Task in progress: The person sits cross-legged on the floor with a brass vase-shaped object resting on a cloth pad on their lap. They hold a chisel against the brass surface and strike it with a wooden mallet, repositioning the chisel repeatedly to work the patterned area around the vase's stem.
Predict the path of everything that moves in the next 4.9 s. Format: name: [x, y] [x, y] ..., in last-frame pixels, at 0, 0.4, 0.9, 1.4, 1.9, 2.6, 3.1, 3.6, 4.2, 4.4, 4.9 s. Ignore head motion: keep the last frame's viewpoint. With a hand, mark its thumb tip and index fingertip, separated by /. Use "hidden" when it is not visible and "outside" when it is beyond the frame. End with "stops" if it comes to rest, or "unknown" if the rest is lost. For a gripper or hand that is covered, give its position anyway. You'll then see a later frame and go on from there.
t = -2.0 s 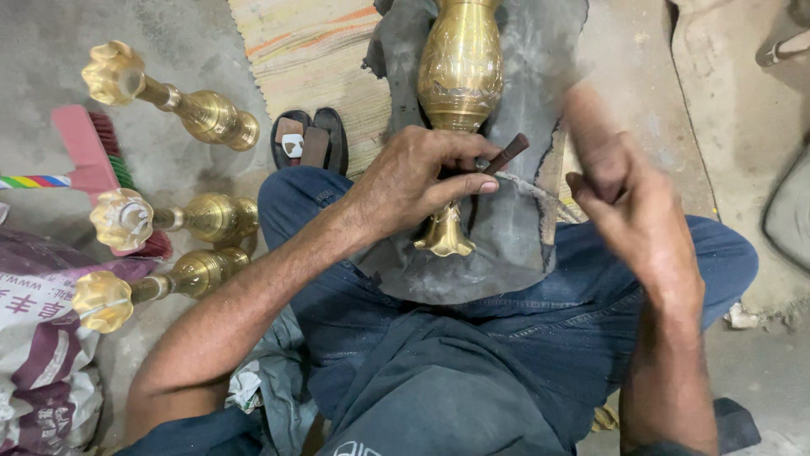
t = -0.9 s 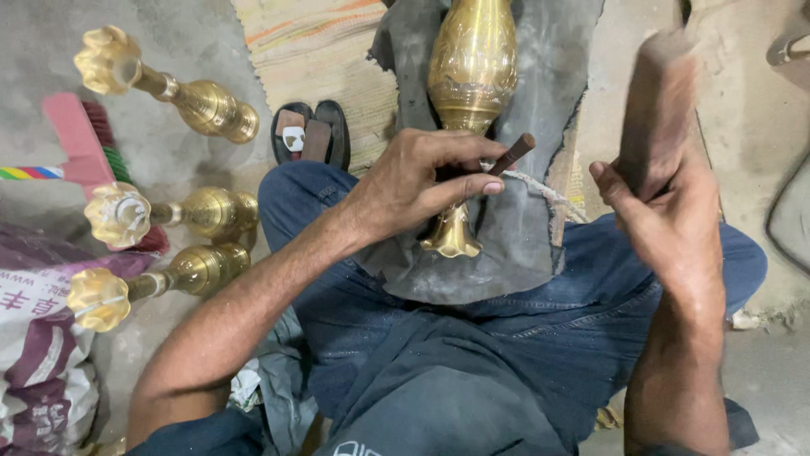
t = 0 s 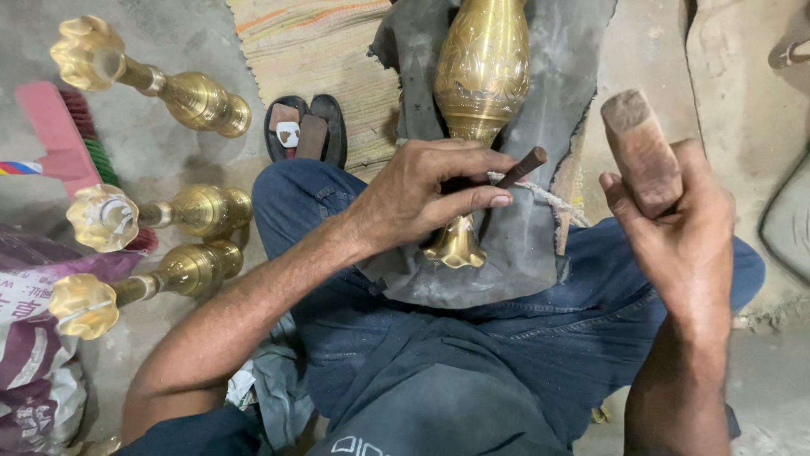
wooden mallet block: [642, 152] [654, 152] [614, 159] [601, 173] [724, 135] [431, 262] [576, 183] [586, 167] [562, 193] [595, 181] [561, 199]
dark metal chisel: [519, 170] [522, 171] [523, 171] [510, 181] [506, 185] [449, 142] [504, 178] stops
left hand: [502, 204]/[514, 169] [504, 207]/[517, 174] [507, 207]/[520, 171] [493, 218]/[511, 186] [486, 221]/[508, 184] [454, 177]/[458, 132] [491, 212]/[497, 179] [494, 202]/[497, 170] [493, 203]/[493, 175] [496, 205]/[494, 177] [489, 204]/[487, 180]
right hand: [608, 187]/[643, 174] [610, 190]/[637, 181] [597, 204]/[624, 170] [606, 194]/[644, 170] [625, 186]/[652, 177] [483, 284]/[476, 247] [549, 226]/[591, 203] [568, 215]/[604, 177] [569, 236]/[596, 219] [568, 235]/[595, 209] [559, 245]/[593, 218]

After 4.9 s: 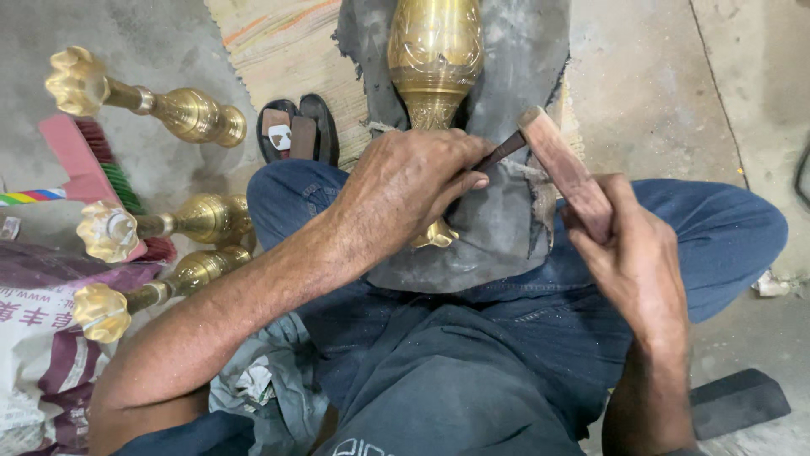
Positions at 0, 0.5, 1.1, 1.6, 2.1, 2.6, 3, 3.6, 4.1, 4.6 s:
wooden mallet block: [566, 174] [596, 161] [566, 181] [606, 162] [629, 154] [587, 172] [649, 155] [640, 161] [654, 160] [576, 189]
dark metal chisel: [500, 152] [500, 156] [500, 160] [496, 164] [501, 164] [498, 164] [498, 167] [504, 169] [504, 170] [498, 174]
left hand: [483, 186]/[479, 161] [487, 187]/[485, 164] [485, 190]/[482, 163] [478, 196]/[488, 158] [481, 197]/[493, 165] [480, 198]/[489, 158] [475, 203]/[487, 161] [484, 203]/[497, 165] stops
right hand: [568, 222]/[601, 190] [567, 219]/[594, 184] [565, 226]/[598, 199] [562, 216]/[598, 195] [578, 210]/[623, 196] [582, 212]/[621, 175] [589, 203]/[629, 189] [588, 210]/[634, 206] [586, 213]/[626, 194] [582, 222]/[623, 199]

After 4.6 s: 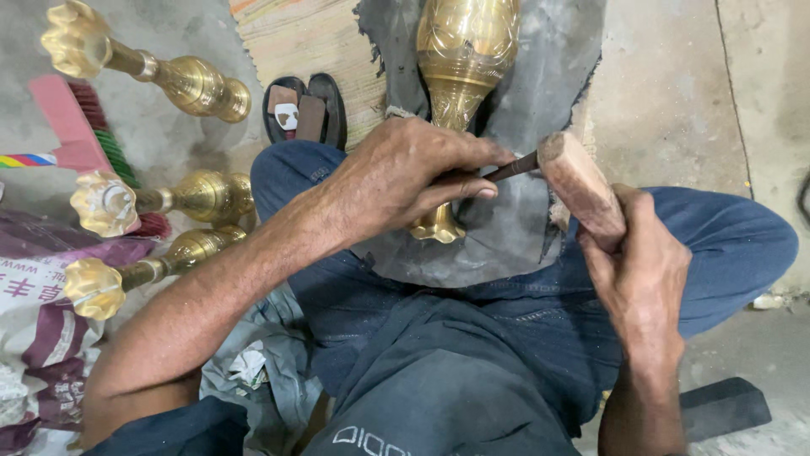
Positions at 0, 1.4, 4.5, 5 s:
wooden mallet block: [582, 190] [643, 183] outside [460, 12]
dark metal chisel: [510, 170] [496, 184] [413, 115] [400, 119]
left hand: [493, 196]/[508, 156] [469, 205]/[500, 171] [435, 148]/[416, 115] [420, 146]/[406, 117]
right hand: [586, 224]/[629, 203] [602, 220]/[656, 191] [545, 30]/outside [561, 25]/outside

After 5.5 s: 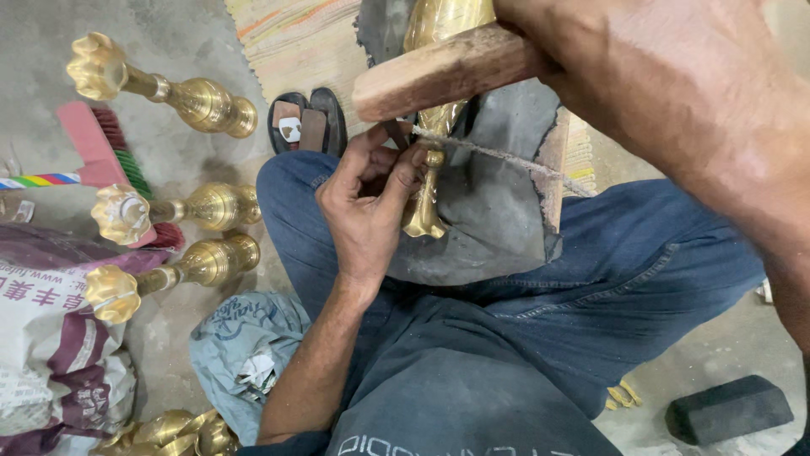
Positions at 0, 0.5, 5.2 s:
wooden mallet block: [449, 71] [437, 36] [410, 41]
left hand: [413, 155]/[399, 124] [419, 160]/[401, 134] [423, 165]/[407, 151]
right hand: [534, 50]/[532, 17] [535, 68]/[545, 30] [529, 17]/outside

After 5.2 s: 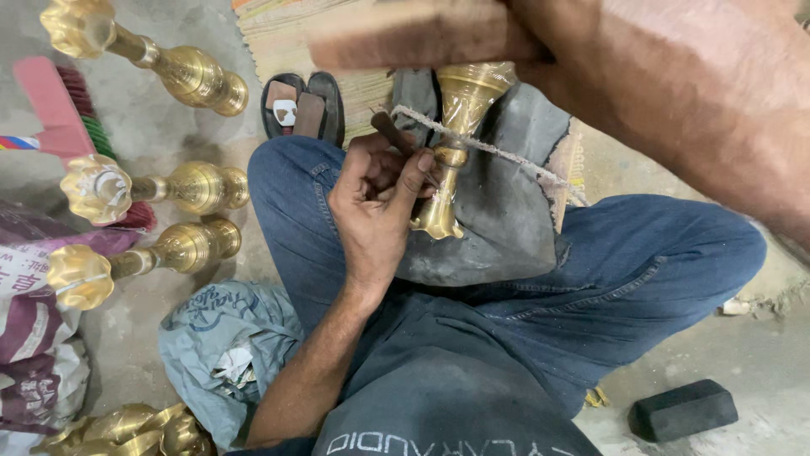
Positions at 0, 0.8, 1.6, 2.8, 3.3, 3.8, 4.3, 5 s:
wooden mallet block: [428, 34] [436, 59] [456, 117] [478, 137] [467, 131] [485, 155] [472, 166] [461, 159]
left hand: [423, 162]/[407, 147] [425, 173]/[398, 164] [420, 180]/[398, 168] [413, 184]/[391, 174] [404, 186]/[380, 172] [388, 193]/[365, 182] [388, 201]/[366, 184] [393, 197]/[377, 185]
right hand: [549, 24]/outside [545, 79]/[545, 31] [561, 108]/[553, 56] [589, 114]/[591, 95] [564, 144]/[587, 107] [561, 138]/[590, 128] [560, 132]/[586, 129] [552, 150]/[571, 128]

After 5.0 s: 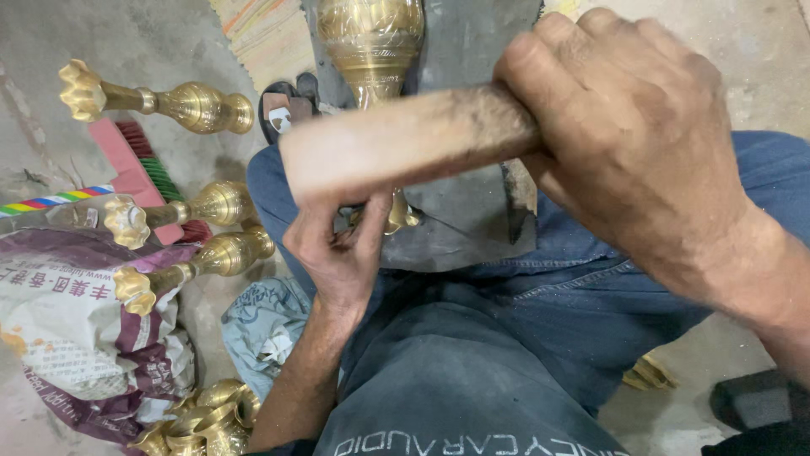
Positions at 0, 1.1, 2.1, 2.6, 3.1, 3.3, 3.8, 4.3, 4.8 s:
wooden mallet block: [418, 139] [428, 127] outside outside outside outside [503, 20] [518, 2] outside
dark metal chisel: hidden hidden [320, 184] [379, 172] [446, 107] [448, 103] [448, 100] [440, 102] [439, 103]
engraved brass vase: [372, 66] [372, 66] [372, 66] [391, 61] [406, 57] stops
left hand: [384, 184]/[361, 177] [388, 189]/[356, 173] [335, 178]/[318, 181] [395, 177]/[391, 169] [457, 136]/[445, 105] [463, 139]/[449, 103] [460, 139]/[446, 101] [454, 139]/[439, 99] [453, 141]/[438, 100]
right hand: [525, 106]/[532, 78] [549, 100]/[553, 85] outside unknown

